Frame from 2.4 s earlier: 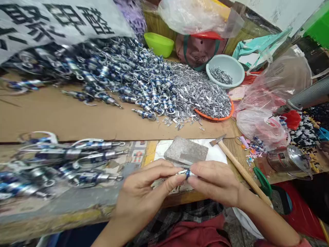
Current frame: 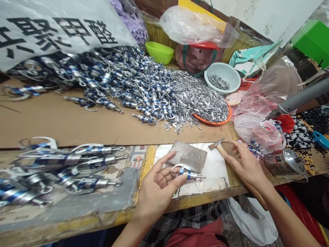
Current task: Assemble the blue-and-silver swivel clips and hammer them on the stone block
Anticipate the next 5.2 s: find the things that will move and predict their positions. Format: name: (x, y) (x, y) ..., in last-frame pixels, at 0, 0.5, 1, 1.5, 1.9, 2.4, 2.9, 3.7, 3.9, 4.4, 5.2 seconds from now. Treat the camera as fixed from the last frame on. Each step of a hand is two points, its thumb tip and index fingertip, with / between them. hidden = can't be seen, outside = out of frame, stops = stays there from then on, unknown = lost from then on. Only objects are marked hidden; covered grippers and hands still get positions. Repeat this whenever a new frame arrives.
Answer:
wooden-handled hammer: (234, 165) (222, 171) (231, 163) (233, 166) (234, 169) (234, 169) (234, 169) (234, 169) (234, 169) (234, 169) (219, 168)
blue-and-silver swivel clip: (187, 174) (188, 174) (188, 173) (188, 173) (184, 171) (185, 173) (188, 177) (184, 170) (183, 168) (181, 168) (184, 170)
left hand: (187, 173)/(173, 154) (187, 173)/(171, 151) (187, 175)/(179, 160) (182, 177)/(187, 175) (181, 179)/(179, 158) (181, 180)/(184, 176) (184, 179)/(184, 172) (188, 175)/(174, 155) stops
right hand: (224, 155)/(225, 144) (227, 181)/(214, 167) (228, 169)/(225, 154) (200, 130)/(195, 131) (189, 159)/(183, 161) (191, 185)/(183, 174) (196, 185)/(189, 183) (194, 134)/(189, 133) (193, 159)/(188, 164) (190, 173)/(184, 175) (222, 174)/(213, 159)

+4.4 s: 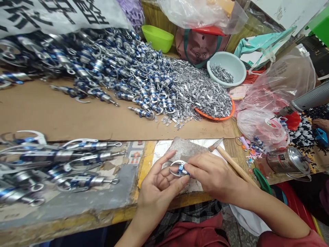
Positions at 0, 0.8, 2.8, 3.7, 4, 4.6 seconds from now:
wooden-handled hammer: (236, 167) (223, 168) hidden (240, 167) stops
blue-and-silver swivel clip: (183, 169) (186, 170) (85, 172) stops
blue-and-silver swivel clip: (142, 113) (142, 113) (175, 162) (178, 174) (180, 177) (184, 180)
left hand: (189, 176)/(175, 152) (189, 174)/(174, 152) (180, 165)/(175, 156) (178, 173)/(181, 166) (175, 173)/(177, 173) (185, 169)/(183, 165)
right hand: (191, 172)/(186, 173) (226, 173)/(217, 158) (194, 119)/(189, 122) (183, 180)/(176, 176) (190, 191)/(176, 192) (189, 187)/(185, 182)

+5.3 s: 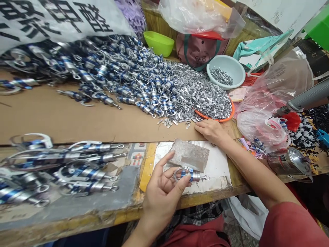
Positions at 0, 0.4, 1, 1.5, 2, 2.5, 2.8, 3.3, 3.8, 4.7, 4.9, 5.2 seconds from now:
wooden-handled hammer: (239, 168) (239, 168) (239, 168) (239, 168) (239, 168) (239, 168) (239, 168) (239, 168) (239, 168) (239, 168) (237, 163) (235, 160)
blue-and-silver swivel clip: (189, 175) (189, 173) (186, 180) (187, 170) (185, 169) (187, 170) (188, 172) (189, 176) (191, 176) (188, 171) (190, 172) (191, 171)
left hand: (190, 173)/(173, 153) (190, 172)/(164, 152) (189, 180)/(160, 155) (183, 173)/(183, 162) (181, 173)/(188, 173) (181, 168)/(179, 159) (182, 168)/(180, 153) (192, 186)/(175, 158) (191, 175)/(169, 154) (188, 172)/(168, 150) stops
right hand: (198, 128)/(197, 131) (201, 129)/(196, 129) (193, 174)/(187, 176) (198, 173)/(187, 173) (194, 171)/(186, 171) (195, 170)/(189, 168) (193, 171)/(190, 164) (192, 172)/(195, 156) (202, 130)/(198, 133) (191, 158)/(185, 159) (228, 153)/(228, 148) (229, 162)/(227, 150)

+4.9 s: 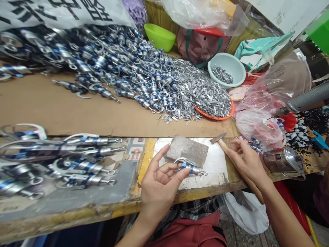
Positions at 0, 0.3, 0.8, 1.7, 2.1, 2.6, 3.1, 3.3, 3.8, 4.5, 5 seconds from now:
wooden-handled hammer: (234, 161) (233, 157) (226, 170) (233, 165) (235, 164) stops
blue-and-silver swivel clip: (189, 167) (189, 167) (190, 167) (186, 167) (181, 163) (185, 167) (189, 167) (189, 171) (186, 169) (190, 169) (189, 168)
left hand: (188, 167)/(167, 146) (189, 167)/(167, 145) (190, 166)/(165, 145) (180, 173)/(184, 170) (180, 170)/(182, 152) (182, 170)/(182, 171) (185, 173)/(189, 176) (187, 177)/(188, 174) (188, 171)/(171, 149) (189, 168)/(167, 146) (190, 167)/(166, 145)
right hand: (226, 150)/(227, 145) (227, 159)/(225, 148) (229, 181)/(217, 165) (191, 126)/(188, 129) (190, 171)/(181, 177) (200, 180)/(190, 179) (199, 174)/(191, 172) (190, 175)/(191, 170) (194, 121)/(191, 123) (197, 158)/(196, 163) (195, 150)/(190, 153)

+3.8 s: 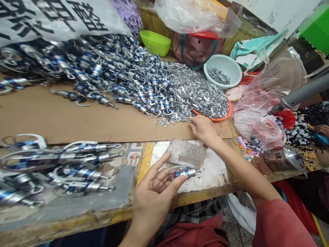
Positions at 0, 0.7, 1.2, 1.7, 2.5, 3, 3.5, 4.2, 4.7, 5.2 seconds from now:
wooden-handled hammer: (234, 165) (234, 165) (234, 165) (232, 160) (232, 157) (234, 160) (237, 166) stops
blue-and-silver swivel clip: (185, 172) (189, 173) (188, 171) (189, 171) (186, 168) (184, 164) (176, 163) (179, 167) (179, 169) (186, 173)
left hand: (186, 174)/(170, 152) (188, 171)/(166, 149) (189, 170)/(165, 148) (188, 170)/(165, 148) (183, 171)/(180, 169) (181, 166)/(185, 164) (177, 166)/(180, 153) (173, 168)/(177, 170) (179, 173)/(175, 157) (190, 173)/(173, 152)
right hand: (192, 124)/(190, 126) (196, 160)/(194, 166) (193, 153)/(188, 156) (222, 162)/(217, 150) (225, 154)/(223, 143) (191, 132)/(187, 136) (182, 161)/(176, 164) (192, 176)/(183, 174) (189, 180)/(184, 176) (185, 128)/(184, 131)

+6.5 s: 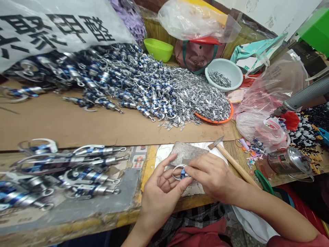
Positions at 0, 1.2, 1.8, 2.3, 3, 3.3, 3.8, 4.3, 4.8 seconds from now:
wooden-handled hammer: (237, 165) (226, 177) (233, 156) (245, 171) stops
blue-and-silver swivel clip: (184, 173) (189, 172) (150, 162) (100, 150) hidden hidden hidden hidden hidden
blue-and-silver swivel clip: (145, 113) (145, 113) (145, 113) (145, 113) (149, 126) (174, 148) (179, 164) (181, 171) (182, 183)
right hand: (191, 174)/(187, 175) (223, 176)/(205, 163) (228, 155)/(227, 145) (191, 133)/(184, 134) (184, 130)/(180, 133) (193, 126)/(187, 126) (185, 165)/(182, 163) (192, 184)/(179, 183) (189, 189)/(183, 184)

